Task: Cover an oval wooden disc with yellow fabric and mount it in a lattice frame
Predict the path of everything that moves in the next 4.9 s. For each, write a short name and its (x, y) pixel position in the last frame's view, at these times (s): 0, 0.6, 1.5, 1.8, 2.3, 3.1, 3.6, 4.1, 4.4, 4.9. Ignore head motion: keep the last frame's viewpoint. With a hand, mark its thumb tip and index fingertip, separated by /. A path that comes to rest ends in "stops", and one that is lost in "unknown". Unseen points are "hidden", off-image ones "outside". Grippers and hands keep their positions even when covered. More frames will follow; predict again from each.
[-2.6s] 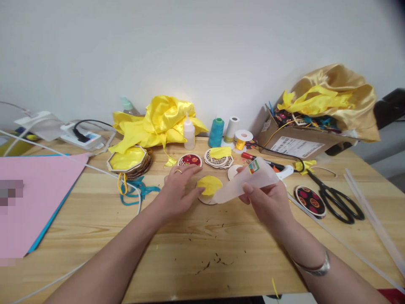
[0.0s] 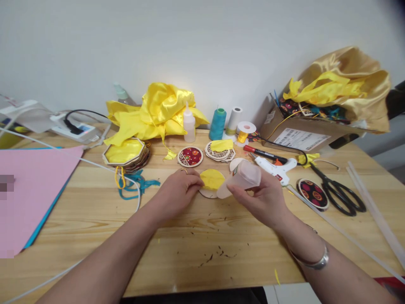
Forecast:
translucent glue bottle: (241, 178) (231, 182) (244, 175) (279, 162) (277, 151) (206, 116) (201, 122) (202, 130) stops
right hand: (230, 186)/(235, 185) (218, 190)/(226, 191) (233, 182)/(237, 182) (254, 165)/(260, 167) (308, 160)/(280, 140) (194, 129)/(201, 131) (193, 133)/(200, 134) (219, 170)/(215, 173) (221, 174)/(216, 176) (217, 181)/(219, 180)

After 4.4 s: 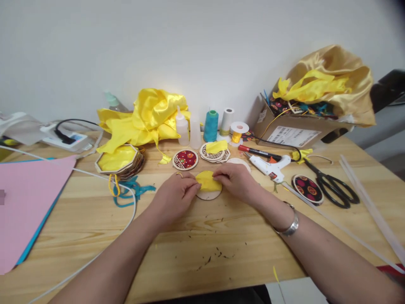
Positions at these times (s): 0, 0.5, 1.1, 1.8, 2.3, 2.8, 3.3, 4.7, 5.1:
left hand: (200, 184)/(200, 194) (200, 185)/(201, 193) (201, 187)/(202, 191) (200, 191)/(201, 191) (204, 193)/(201, 191) (203, 193)/(201, 190) (193, 192)/(203, 190) (202, 190)/(205, 192) (202, 189)/(205, 188)
right hand: (217, 176)/(212, 178) (213, 183)/(215, 182) (211, 192)/(215, 182) (211, 193)/(215, 182) (212, 193)/(216, 182) (212, 193)/(209, 198) (212, 193)/(209, 196) (220, 188)/(208, 189) (224, 180)/(213, 180)

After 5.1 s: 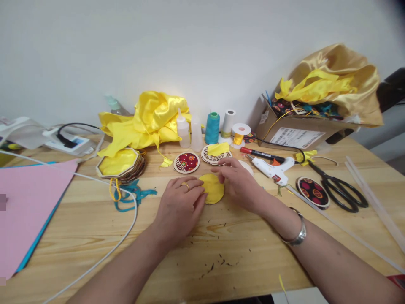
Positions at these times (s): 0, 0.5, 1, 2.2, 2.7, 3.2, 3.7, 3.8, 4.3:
left hand: (204, 193)/(206, 191) (198, 189)/(198, 181) (193, 186)/(197, 175) (188, 192)/(199, 183) (185, 190)/(195, 180) (187, 185)/(194, 174) (203, 194)/(203, 187) (203, 195)/(203, 188) (205, 195)/(203, 185)
right hand: (226, 183)/(214, 183) (228, 181)/(222, 187) (228, 185)/(219, 188) (222, 192)/(213, 197) (222, 193)/(212, 198) (229, 183)/(210, 181) (221, 189)/(220, 190) (222, 189)/(220, 191) (231, 184)/(216, 186)

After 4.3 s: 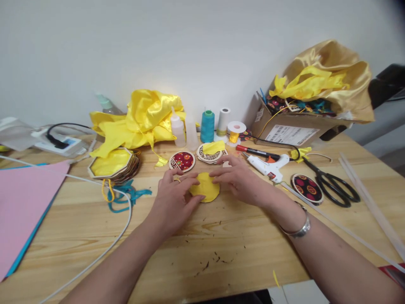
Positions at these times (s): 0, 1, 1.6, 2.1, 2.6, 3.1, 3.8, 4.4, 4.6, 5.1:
left hand: (200, 194)/(199, 184) (194, 188)/(197, 187) (194, 188)/(198, 188) (196, 190)/(200, 181) (198, 193)/(201, 184) (189, 196)/(198, 196) (193, 192)/(193, 193) (175, 183)/(183, 175) (175, 183)/(184, 174) (175, 181)/(182, 165)
right hand: (226, 182)/(211, 185) (216, 186)/(197, 177) (216, 187)/(195, 179) (223, 180)/(204, 176) (231, 181)/(210, 180) (223, 189)/(215, 201) (203, 214)/(195, 179) (197, 234)/(187, 188) unknown

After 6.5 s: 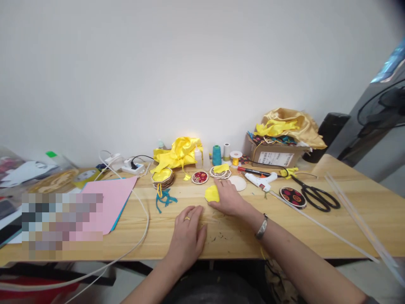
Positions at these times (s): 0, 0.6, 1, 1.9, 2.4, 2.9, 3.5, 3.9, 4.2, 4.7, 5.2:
round yellow fabric piece: (212, 194) (214, 208) (214, 208) (214, 208) (214, 208) (212, 207) (212, 210) (213, 205) stops
left hand: (201, 225)/(204, 208) (201, 224)/(200, 202) (201, 230)/(200, 204) (202, 225)/(205, 206) (200, 213)/(204, 204) (206, 210)/(210, 209) (206, 209)/(209, 207) (203, 210)/(206, 197) (203, 210)/(205, 195) (208, 214)/(211, 208) (201, 211)/(206, 203)
right hand: (210, 203)/(214, 178) (239, 206)/(235, 212) (239, 210)/(242, 220) (289, 252)/(279, 252) (230, 222)/(222, 207) (211, 216)/(207, 203) (210, 221)/(207, 205) (220, 207)/(218, 198) (233, 211)/(223, 205) (217, 230)/(219, 217) (223, 224)/(228, 217)

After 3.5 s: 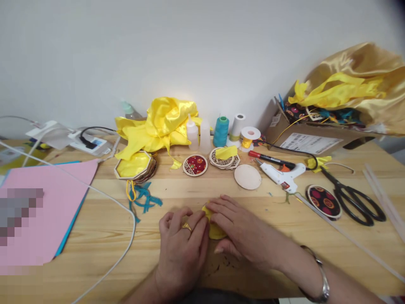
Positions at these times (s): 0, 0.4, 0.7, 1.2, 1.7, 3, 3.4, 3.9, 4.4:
round yellow fabric piece: (214, 225) (216, 219) stops
left hand: (205, 223)/(209, 219) (200, 224)/(205, 207) (201, 225)/(203, 203) (208, 229)/(212, 221) (197, 228)/(205, 217) (192, 243)/(214, 233) (195, 233)/(210, 219) (203, 229)/(211, 211) (211, 233)/(202, 199)
right hand: (213, 252)/(206, 215) (228, 225)/(223, 205) (248, 231)/(232, 221) (223, 265)/(223, 233) (232, 257)/(238, 235) (227, 279)/(215, 231) (223, 268)/(215, 216) (217, 255)/(211, 206) (254, 221)/(258, 238)

